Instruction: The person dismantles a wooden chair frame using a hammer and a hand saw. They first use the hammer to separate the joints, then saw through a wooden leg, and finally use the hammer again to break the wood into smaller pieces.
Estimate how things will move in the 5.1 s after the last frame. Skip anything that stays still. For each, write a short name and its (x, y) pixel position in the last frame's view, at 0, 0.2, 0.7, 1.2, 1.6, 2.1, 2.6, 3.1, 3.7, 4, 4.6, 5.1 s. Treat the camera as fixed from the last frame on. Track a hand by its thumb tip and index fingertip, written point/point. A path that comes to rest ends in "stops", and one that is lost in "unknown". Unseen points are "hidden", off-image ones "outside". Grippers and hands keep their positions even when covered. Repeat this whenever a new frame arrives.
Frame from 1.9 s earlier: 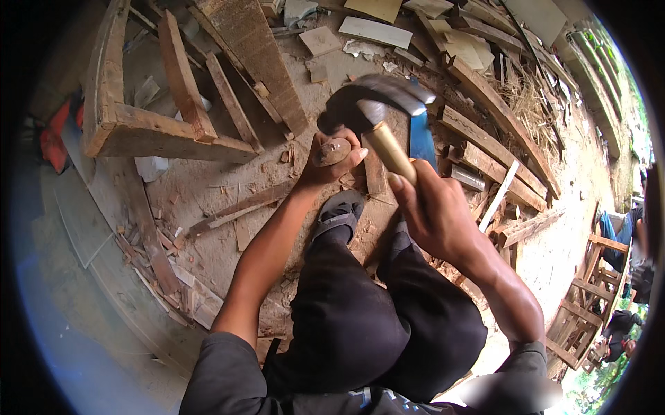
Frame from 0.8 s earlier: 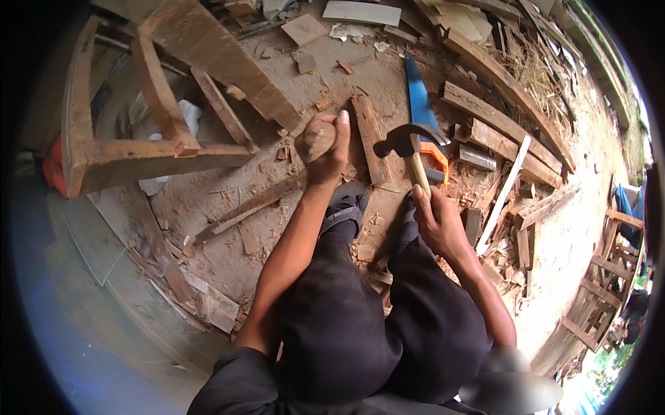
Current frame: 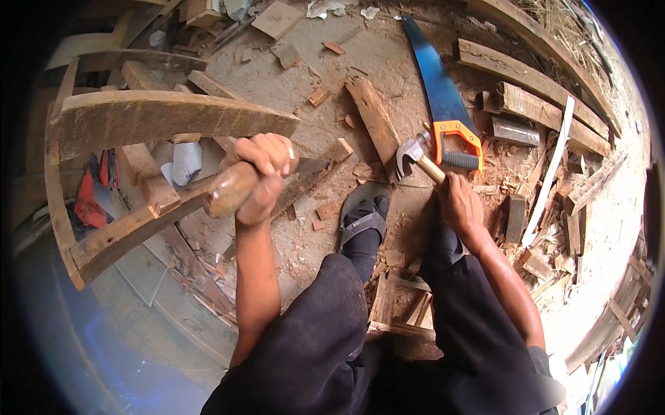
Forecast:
machete with wooden handle: (272, 168) (277, 172) (261, 156) (300, 188) (360, 203) (389, 190) (406, 202) (400, 168) (417, 150) (416, 155) (418, 157) (416, 162)
notched wooden beam: (291, 190) (291, 190) (291, 190) (301, 205) (309, 218) (302, 212) (305, 214) (304, 213) (305, 214) (318, 216) (321, 219) (318, 215)
left hand: (277, 175)/(263, 168) (290, 164)/(276, 167) (252, 118)/(255, 127) (305, 182)/(290, 147) (330, 200)/(306, 180) (314, 193)/(298, 178) (315, 181)/(303, 166) (333, 163)/(313, 149) (335, 179)/(309, 167) (340, 190)/(321, 179) (337, 196)/(327, 189) (333, 191)/(312, 176)
right hand: (443, 189)/(449, 182) (443, 184)/(447, 177) (431, 179)/(439, 166) (320, 130)/(328, 184) (364, 219)/(369, 228) (430, 218)/(429, 218) (442, 253)/(443, 229) (424, 225)/(421, 194) (429, 199)/(433, 186) (426, 203)/(432, 194) (427, 203)/(433, 194) (438, 207)/(443, 185)

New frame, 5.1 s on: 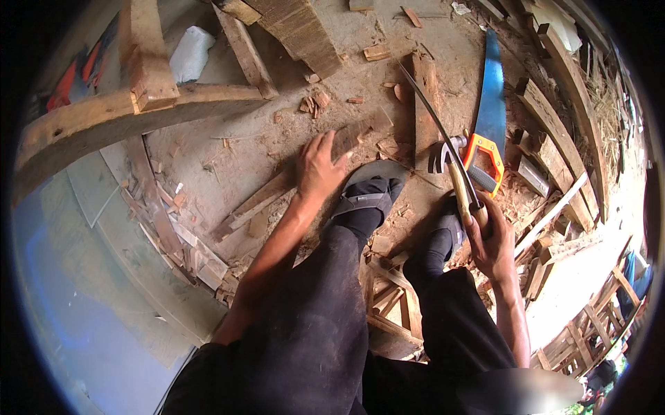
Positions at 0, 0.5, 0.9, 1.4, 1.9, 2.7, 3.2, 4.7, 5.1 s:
machete with wooden handle: (460, 166) (432, 180) (444, 168) (436, 170) (427, 173) (468, 157) (509, 139) outside outside
notched wooden beam: (301, 171) (293, 163) (307, 169) (306, 160) (311, 172) (318, 150) (333, 85) outside outside
left hand: (349, 155)/(331, 131) (345, 137)/(331, 114) (355, 145)/(349, 124) (361, 150)/(346, 115) (369, 155)/(353, 125) (366, 130)/(343, 101) (402, 49)/(328, 11) unknown
right hand: (466, 217)/(474, 198) (445, 228)/(457, 208) (445, 222)/(449, 207) (441, 213)/(448, 204) (434, 212)/(439, 205) (465, 202)/(459, 199) (516, 175)/(488, 177) outside/(377, 369) (277, 408)/(313, 366)

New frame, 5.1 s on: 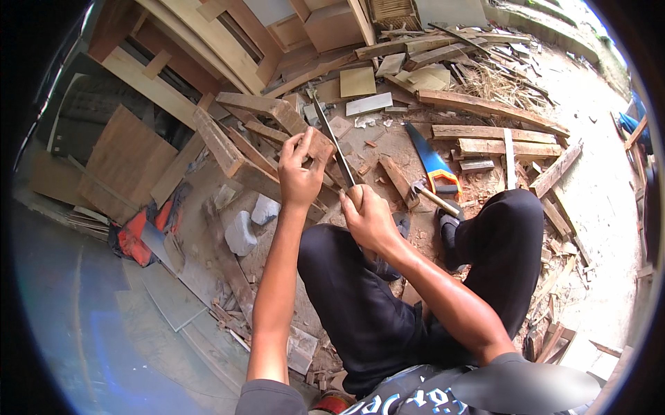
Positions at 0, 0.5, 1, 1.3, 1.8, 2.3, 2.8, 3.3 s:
machete with wooden handle: (343, 164) (339, 158) (342, 168) (343, 170) (341, 155) (339, 160) (339, 177) (353, 170)
left hand: (330, 147)/(310, 127) (320, 144)/(302, 132) (322, 145)/(306, 133) (325, 148)/(306, 135) (323, 145)/(305, 133) (323, 150)/(304, 138) (319, 147)/(300, 137) (308, 155)/(293, 130)
right hand: (343, 197)/(354, 198) (339, 193)/(348, 189) (340, 196)/(350, 193) (341, 200)/(350, 198) (342, 191)/(350, 196) (341, 192)/(350, 194) (346, 203)/(357, 199) (356, 197)/(363, 216)

